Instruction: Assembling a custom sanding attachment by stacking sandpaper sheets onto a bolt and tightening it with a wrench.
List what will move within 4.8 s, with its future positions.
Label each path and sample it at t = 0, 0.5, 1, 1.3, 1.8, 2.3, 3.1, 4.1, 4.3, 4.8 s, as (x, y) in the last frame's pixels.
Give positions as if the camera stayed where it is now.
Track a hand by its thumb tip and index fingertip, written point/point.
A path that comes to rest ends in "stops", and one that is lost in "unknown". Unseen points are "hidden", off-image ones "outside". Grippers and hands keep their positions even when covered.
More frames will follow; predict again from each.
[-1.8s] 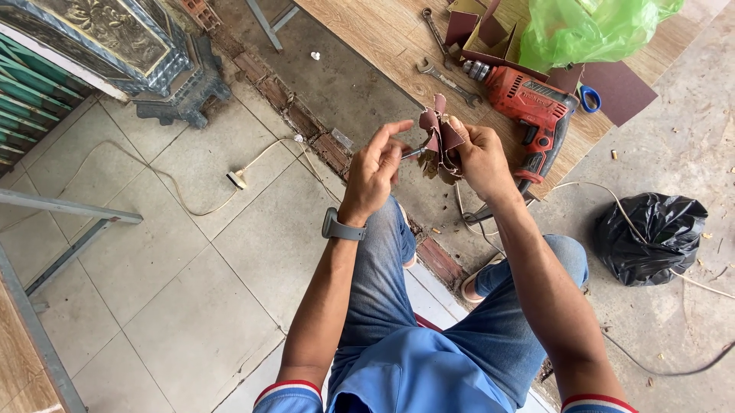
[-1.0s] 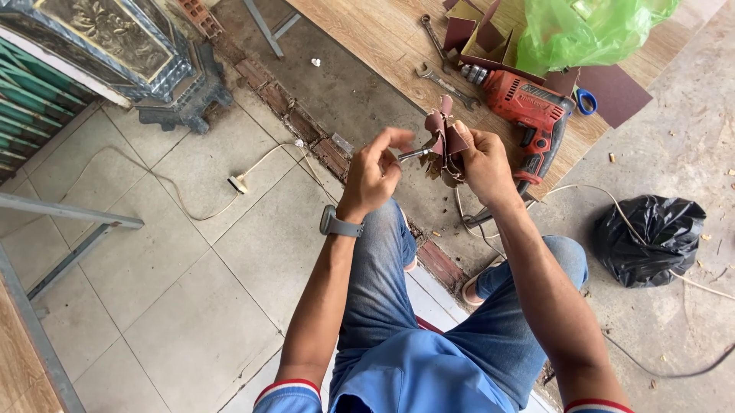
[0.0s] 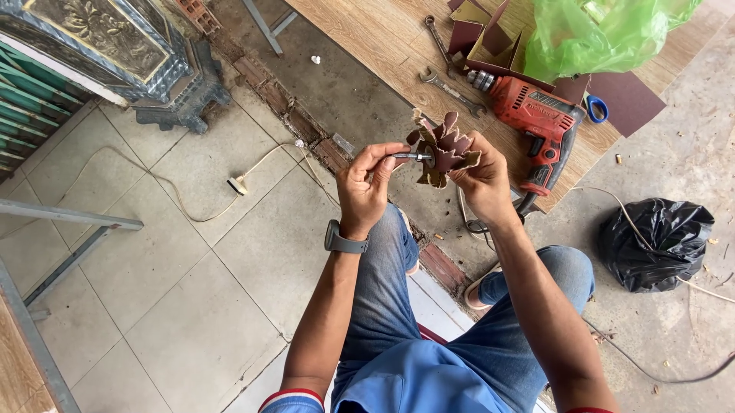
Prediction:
worn sandpaper stack: (444, 149) (451, 152) (452, 154) (453, 153) (454, 151) (459, 139) (465, 139) (467, 139) (462, 138) (458, 139)
long steel bolt: (411, 156) (417, 161) (414, 166) (416, 164) (424, 159) (434, 146) (434, 146) (436, 147) (430, 147) (430, 147)
left hand: (388, 154)/(400, 148) (428, 170)/(422, 148) (434, 175)/(417, 153) (433, 170)/(418, 145) (404, 143)/(409, 166) (428, 137)/(418, 156) (437, 145)/(427, 142) (430, 143)/(426, 139) (410, 130)/(408, 160) (422, 139)/(413, 155)
right hand: (438, 164)/(448, 158) (439, 165)/(455, 160) (443, 169)/(459, 164) (440, 167)/(454, 163) (444, 161)/(460, 158) (451, 149)/(460, 140) stops

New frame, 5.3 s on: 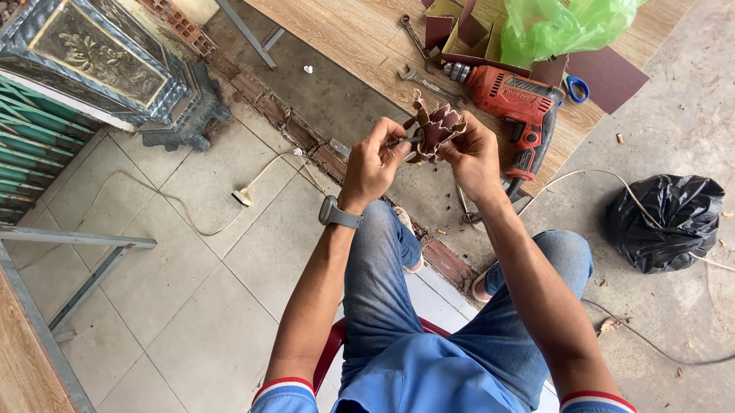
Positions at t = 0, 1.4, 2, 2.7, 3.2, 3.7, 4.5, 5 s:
worn sandpaper stack: (436, 130) (430, 136) (428, 139) (435, 138) (437, 142) (428, 139) (423, 146) (429, 146)
left hand: (409, 140)/(405, 140) (403, 129)/(407, 162) (404, 137)/(400, 149) (398, 122)/(407, 164) (405, 138)/(402, 157) (396, 124)/(404, 158) (399, 139)/(401, 154) (408, 142)/(407, 153)

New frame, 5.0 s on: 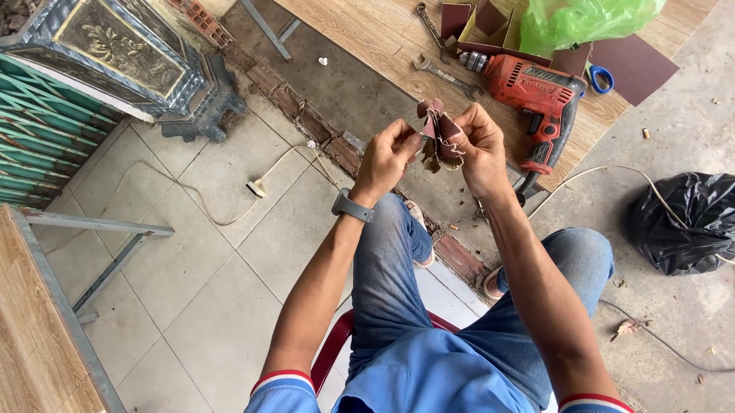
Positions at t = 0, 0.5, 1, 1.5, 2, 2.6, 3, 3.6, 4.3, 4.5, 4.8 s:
left hand: (420, 133)/(419, 144) (400, 124)/(408, 153) (411, 128)/(406, 162) (411, 130)/(409, 150) (399, 128)/(404, 155) (408, 124)/(410, 148) (408, 126)/(409, 146) (398, 124)/(399, 154) (402, 125)/(403, 147) (393, 122)/(395, 152) (398, 129)/(397, 153)

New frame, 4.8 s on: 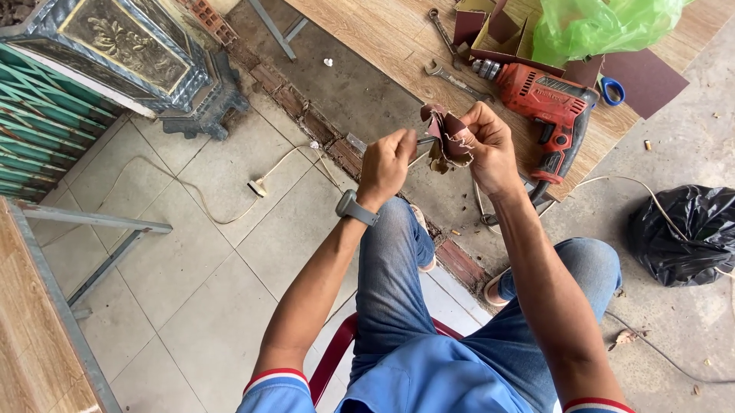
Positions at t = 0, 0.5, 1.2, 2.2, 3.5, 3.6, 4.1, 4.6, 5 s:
right hand: (447, 127)/(452, 129) (447, 131)/(454, 132) (444, 128)/(450, 133) (446, 124)/(450, 129) (447, 135)/(452, 138) (451, 129)/(455, 134) (446, 124)/(450, 131) (471, 123)/(456, 126) (456, 135)/(456, 153)

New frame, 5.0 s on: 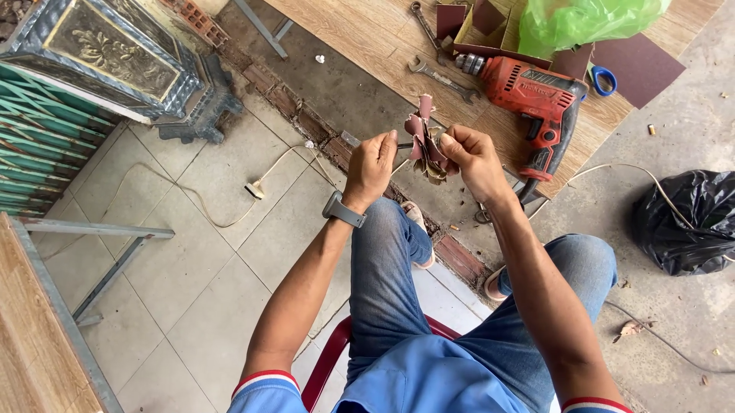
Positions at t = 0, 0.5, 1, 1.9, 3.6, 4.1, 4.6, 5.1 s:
worn sandpaper stack: (427, 140) (419, 149) (419, 148) (417, 173) (539, 264) (506, 244) (482, 230) (497, 215)
long steel bolt: (405, 146) (398, 149) (397, 151) (397, 172) hidden hidden (491, 229) (500, 197)
left hand: (392, 133)/(392, 159) (383, 132)/(387, 154) (382, 138)/(381, 161) (380, 155)/(387, 173) (364, 314)/(362, 324) (369, 294)/(364, 302) (319, 155)/(326, 173) (417, 53)/(405, 55)
right hand: (439, 135)/(441, 153) (425, 141)/(425, 168) (418, 149)/(425, 142) (414, 166)/(414, 159) (531, 237)/(538, 241) unknown

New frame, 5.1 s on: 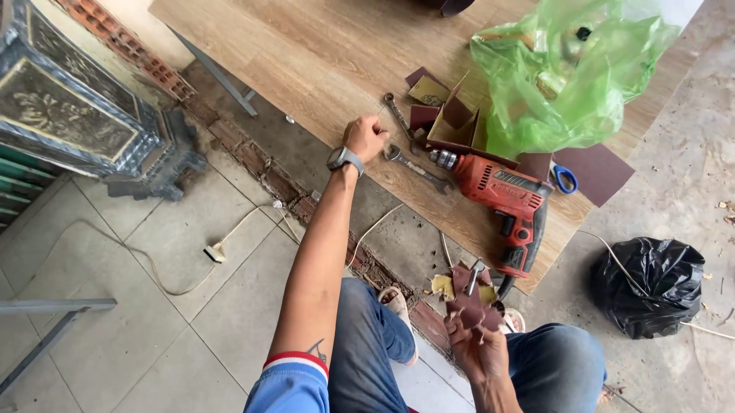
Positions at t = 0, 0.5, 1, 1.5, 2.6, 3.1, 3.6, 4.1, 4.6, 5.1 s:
worn sandpaper stack: (471, 298) (448, 275) (418, 320) outside (383, 265) (412, 223) (361, 104) stops
long steel bolt: (473, 279) (441, 255) (390, 272) (393, 318) (388, 255) (419, 240) (476, 223) (467, 209) (452, 217) (445, 227)
fresh maroon sandpaper piece: (424, 117) (424, 117) (424, 117) (424, 117) (424, 117) (424, 117) (424, 117) (401, 100) (395, 175) (430, 204)
left hand: (388, 134)/(377, 136) (372, 133)/(366, 129) (402, 308)/(406, 287) (405, 367)/(405, 335) (375, 260)/(372, 267) (388, 226)/(387, 223) (343, 118)/(342, 99) (403, 108)/(397, 105) (385, 166)/(389, 165) (424, 211)/(425, 216)
right hand: (473, 325)/(467, 296) (446, 286)/(449, 264) (419, 293)/(413, 283) (390, 355)/(420, 313) (381, 260)/(384, 251) (412, 242)/(417, 237) (507, 210)/(486, 223) (482, 226)/(465, 201) (486, 223)/(471, 216) (463, 231)/(448, 219)

